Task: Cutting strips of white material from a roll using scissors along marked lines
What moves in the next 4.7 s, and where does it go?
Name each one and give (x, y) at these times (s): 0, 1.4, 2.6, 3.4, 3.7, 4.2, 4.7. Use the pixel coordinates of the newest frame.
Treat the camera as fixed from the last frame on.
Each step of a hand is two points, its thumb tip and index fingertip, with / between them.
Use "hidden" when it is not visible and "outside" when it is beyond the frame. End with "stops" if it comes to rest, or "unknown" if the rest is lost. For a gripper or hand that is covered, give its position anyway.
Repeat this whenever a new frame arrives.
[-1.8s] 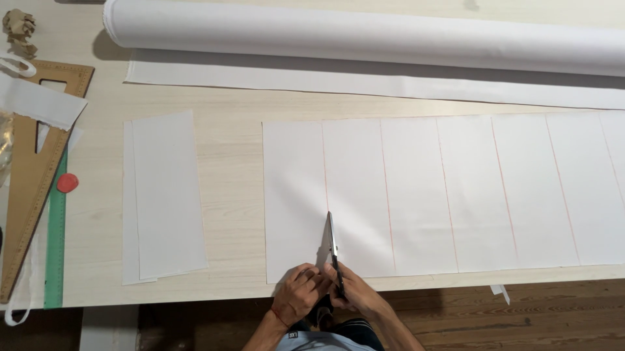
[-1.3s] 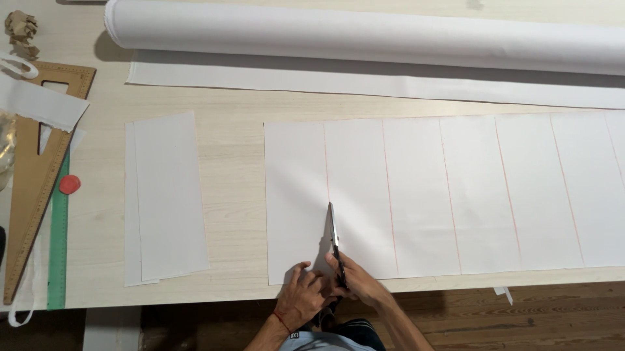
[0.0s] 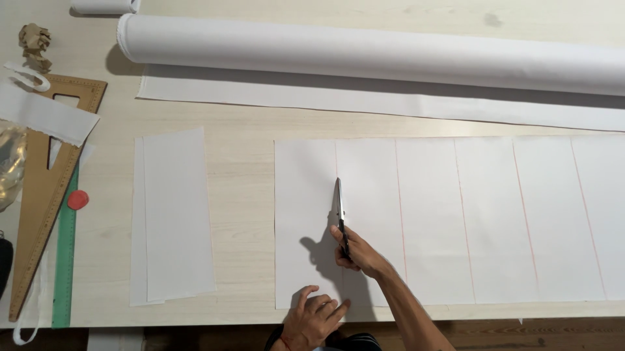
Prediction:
black-handled scissors: (342, 217) (337, 172) (371, 231) (422, 344) (427, 343) (417, 339) (412, 335)
stack of white strips: (173, 216) (173, 216) (164, 223) (243, 224) (252, 221) stops
white rectangular strip: (307, 222) (307, 222) (176, 219) (252, 220) (259, 219) stops
left hand: (343, 314)/(346, 301) (343, 311)/(345, 299) (216, 285)/(215, 261) (312, 281)/(302, 259) (409, 306)/(406, 302) (403, 300)/(399, 291) (405, 297)/(407, 299)
right hand: (328, 228)/(343, 244) (325, 176)/(342, 192) (370, 238)/(364, 254) outside/(414, 349) outside outside outside

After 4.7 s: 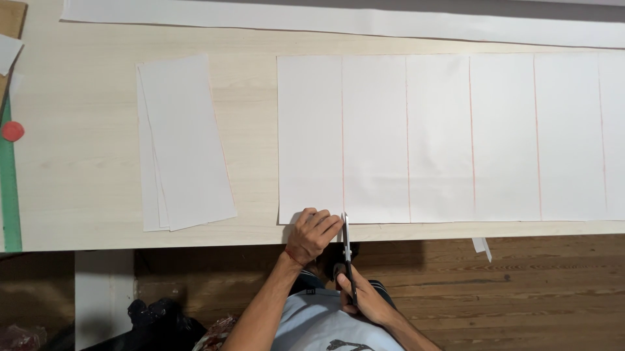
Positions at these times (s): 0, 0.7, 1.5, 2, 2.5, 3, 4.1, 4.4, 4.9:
black-handled scissors: (348, 255) (348, 250) (348, 230) (347, 211) (345, 198) (343, 181) (343, 133) (342, 122) (342, 96)
left hand: (337, 218)/(339, 220) (335, 220)/(340, 222) (338, 224)/(339, 225) (338, 222)/(336, 224) (335, 218)/(333, 225) (342, 237)/(330, 235) (346, 246)/(341, 221) (348, 244)/(341, 221) (349, 241)/(340, 220)
right hand: (337, 274)/(335, 280) (335, 270)/(336, 277) (338, 243)/(330, 240) (337, 223)/(328, 227) (334, 208)/(333, 222) (331, 191)/(336, 207) (330, 145)/(342, 163) (329, 130)/(342, 149) (329, 101)/(344, 123)

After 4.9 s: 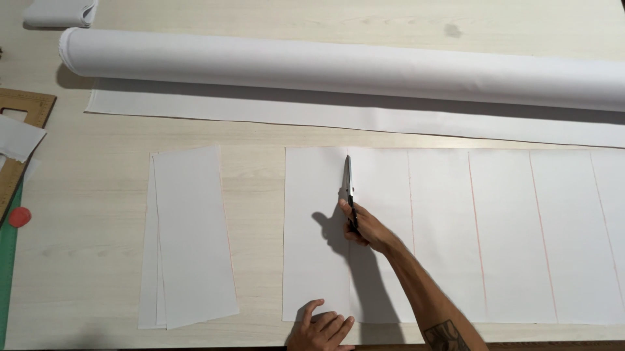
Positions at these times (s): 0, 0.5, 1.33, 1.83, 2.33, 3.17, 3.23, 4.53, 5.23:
black-handled scissors: (351, 194) (348, 177) (377, 248) (326, 255) outside outside outside (363, 349) (365, 331)
white sheet with red lines: (474, 232) (474, 232) (485, 237) (447, 249) (455, 247) stops
white rectangular strip: (316, 233) (316, 233) (218, 216) (188, 247) (194, 240) stops
left hand: (359, 345)/(349, 319) (356, 341)/(350, 318) (211, 296)/(223, 284) (241, 325)/(232, 306) (325, 322)/(324, 302) (351, 319)/(351, 322) (350, 320)/(353, 322) (350, 327)/(355, 326) (356, 333)/(350, 336)
right hand: (338, 200)/(352, 218) (337, 182)/(352, 198) (359, 269)/(360, 268) (308, 278)/(313, 280) outside outside outside outside (355, 348)/(343, 343)

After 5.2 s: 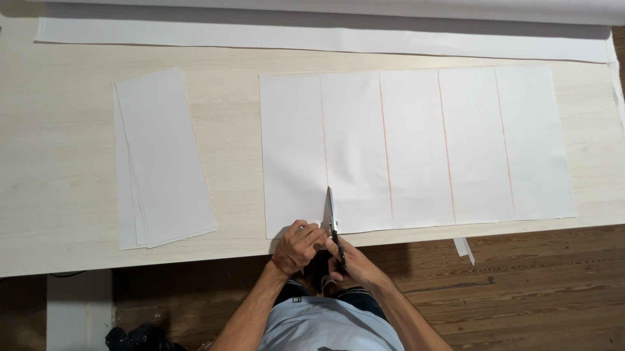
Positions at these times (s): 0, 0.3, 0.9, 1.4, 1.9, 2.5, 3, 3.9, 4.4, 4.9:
black-handled scissors: (334, 229) (334, 221) (332, 212) (330, 191) (327, 170) (324, 147) (321, 127) (320, 100) (358, 162) (280, 184)
white sheet with red lines: (415, 149) (415, 149) (415, 149) (415, 149) (415, 149) (415, 149) (415, 149) (415, 149) (415, 149) (389, 172)
white rectangular strip: (295, 155) (295, 155) (295, 155) (295, 155) (295, 155) (295, 155) (295, 155) (295, 155) (263, 162) (153, 165)
left hand: (327, 234)/(322, 238) (322, 231)/(321, 235) (317, 249)/(316, 242) (326, 252)/(317, 245) (328, 249)/(327, 233) (330, 251)/(329, 231) (326, 242)/(329, 228) (320, 233)/(329, 226) (242, 237)/(258, 223) (186, 225)/(200, 207)
right hand: (324, 240)/(315, 244) (323, 227)/(319, 242) (322, 220)/(322, 237) (318, 201)/(329, 218) (315, 179)/(329, 196) (311, 153)/(325, 172) (310, 131)/(324, 151) (307, 104)/(324, 121) (336, 182)/(345, 178) (270, 213)/(281, 198)

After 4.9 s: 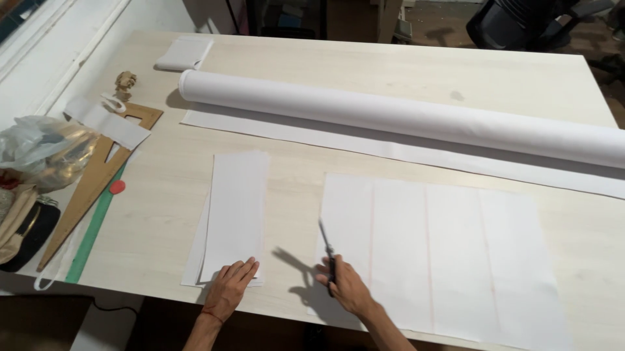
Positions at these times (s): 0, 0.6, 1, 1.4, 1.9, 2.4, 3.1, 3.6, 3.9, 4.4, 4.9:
black-handled scissors: (330, 253) (378, 349) outside (369, 346) (369, 347) (370, 339) (371, 325) (373, 306) (374, 306) (375, 303) (374, 287)
white sheet with red lines: (430, 258) (427, 242) stops
left hand: (241, 275)/(257, 261) (345, 312)/(347, 281) (356, 312)/(352, 283) (361, 309)/(359, 303) (361, 305)/(363, 308) (361, 309)/(365, 310) (362, 311)/(365, 311) (361, 311)/(362, 313) (361, 317)/(363, 313) (359, 324)/(365, 315) (354, 320)/(359, 322)
right hand: (318, 277)/(328, 266) outside outside outside outside outside (361, 341)/outside (364, 317)/(355, 326) (366, 315)/(355, 324) (365, 311)/(355, 321) (364, 295)/(365, 314)

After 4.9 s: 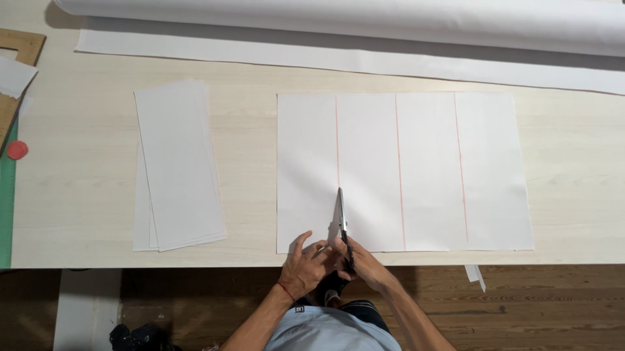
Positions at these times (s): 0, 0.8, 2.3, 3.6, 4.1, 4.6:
black-handled scissors: (344, 228) (339, 193) (336, 129) (320, 182) (329, 248) (347, 285)
white sheet with red lines: (400, 171) (400, 171) (400, 171) (381, 181) (356, 164) (356, 164)
white rectangular strip: (308, 173) (308, 173) (308, 173) (171, 167) stops
left hand: (327, 259)/(333, 259) (337, 263)/(336, 252) (337, 259)/(339, 247) (192, 225)/(207, 205) (304, 258)/(297, 224) (333, 247)/(327, 241)
right hand: (333, 239)/(337, 255) (328, 204)/(338, 219) (325, 135)/(340, 155) (301, 200)/(307, 198) (328, 271)/(326, 280) (341, 307)/(334, 303)

